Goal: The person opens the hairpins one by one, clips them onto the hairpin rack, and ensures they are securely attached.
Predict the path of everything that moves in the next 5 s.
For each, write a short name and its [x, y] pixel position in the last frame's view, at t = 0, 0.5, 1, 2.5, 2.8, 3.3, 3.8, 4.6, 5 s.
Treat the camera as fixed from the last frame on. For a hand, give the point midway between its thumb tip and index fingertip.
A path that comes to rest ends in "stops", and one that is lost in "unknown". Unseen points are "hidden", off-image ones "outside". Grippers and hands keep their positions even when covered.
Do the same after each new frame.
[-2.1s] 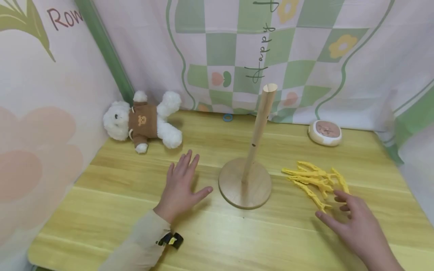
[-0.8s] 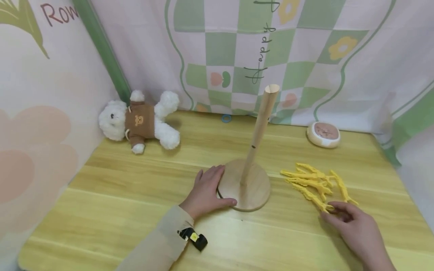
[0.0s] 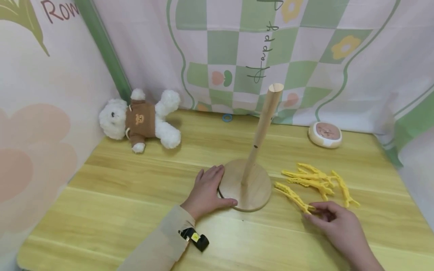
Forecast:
yellow hairpin: [294, 196] [285, 196] [275, 194] [263, 185] [263, 185] [257, 183] [257, 183] [248, 183] [248, 183]
right hand: [315, 210] [306, 209] [297, 207] [286, 191] [284, 190] [280, 189] [279, 189] [269, 188] [276, 189]

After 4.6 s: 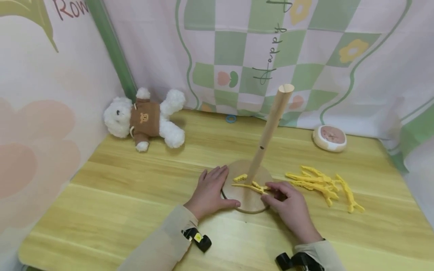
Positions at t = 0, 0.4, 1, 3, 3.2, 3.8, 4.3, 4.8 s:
yellow hairpin: [315, 187] [315, 187] [315, 187] [294, 180] [285, 181] [272, 185] [272, 183] [267, 184]
right hand: [273, 191] [280, 191] [305, 192] [312, 192] [306, 193] [291, 197] [291, 196] [287, 195]

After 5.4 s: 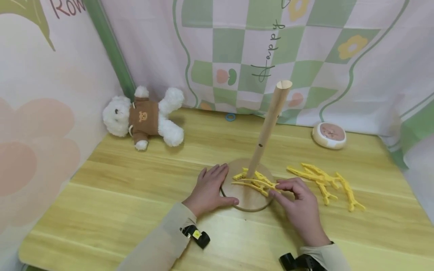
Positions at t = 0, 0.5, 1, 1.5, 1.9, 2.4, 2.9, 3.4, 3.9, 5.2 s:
yellow hairpin: [349, 190] [349, 190] [349, 190] [349, 190] [349, 190] [349, 190] [349, 190] [349, 191] [356, 189] [291, 181]
right hand: [281, 191] [278, 190] [273, 190] [276, 187] [292, 189] [324, 188] [351, 190] [362, 199] [372, 198] [308, 189]

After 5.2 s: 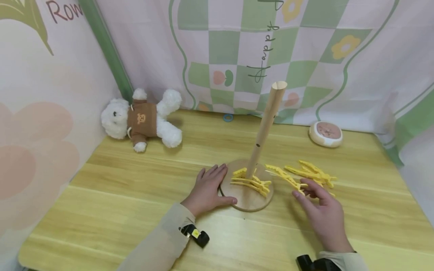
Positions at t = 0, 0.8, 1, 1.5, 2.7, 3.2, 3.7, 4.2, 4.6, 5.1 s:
yellow hairpin: [286, 178] [271, 180] [270, 180] [268, 179] [259, 178] stops
right hand: [305, 187] [288, 188] [288, 188] [285, 185] [279, 182] [277, 181] [278, 180] [294, 181] [322, 179] [340, 187]

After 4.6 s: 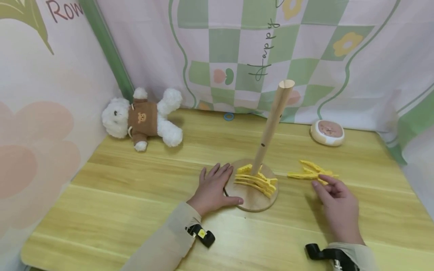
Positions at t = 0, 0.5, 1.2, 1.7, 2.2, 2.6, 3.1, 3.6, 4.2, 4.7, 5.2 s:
yellow hairpin: [317, 178] [323, 179] [329, 176] [319, 175] [302, 172] [291, 173] [278, 172] [266, 172] [262, 173] stops
right hand: [324, 178] [342, 186] [351, 179] [341, 179] [326, 180] [315, 183] [299, 183] [284, 182] [279, 180] [281, 179] [287, 176]

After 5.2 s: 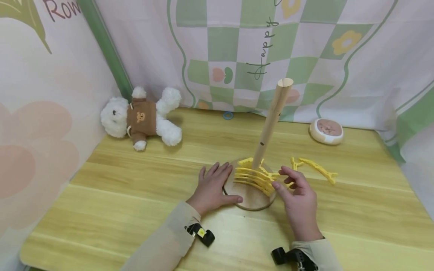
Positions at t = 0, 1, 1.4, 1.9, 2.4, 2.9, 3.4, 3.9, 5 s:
yellow hairpin: [318, 168] [318, 168] [319, 168] [322, 164] [300, 161] [281, 168] [268, 166] [263, 165] [262, 165]
right hand: [286, 175] [335, 172] [340, 175] [344, 173] [324, 174] [309, 180] [297, 182] [292, 177] [312, 161]

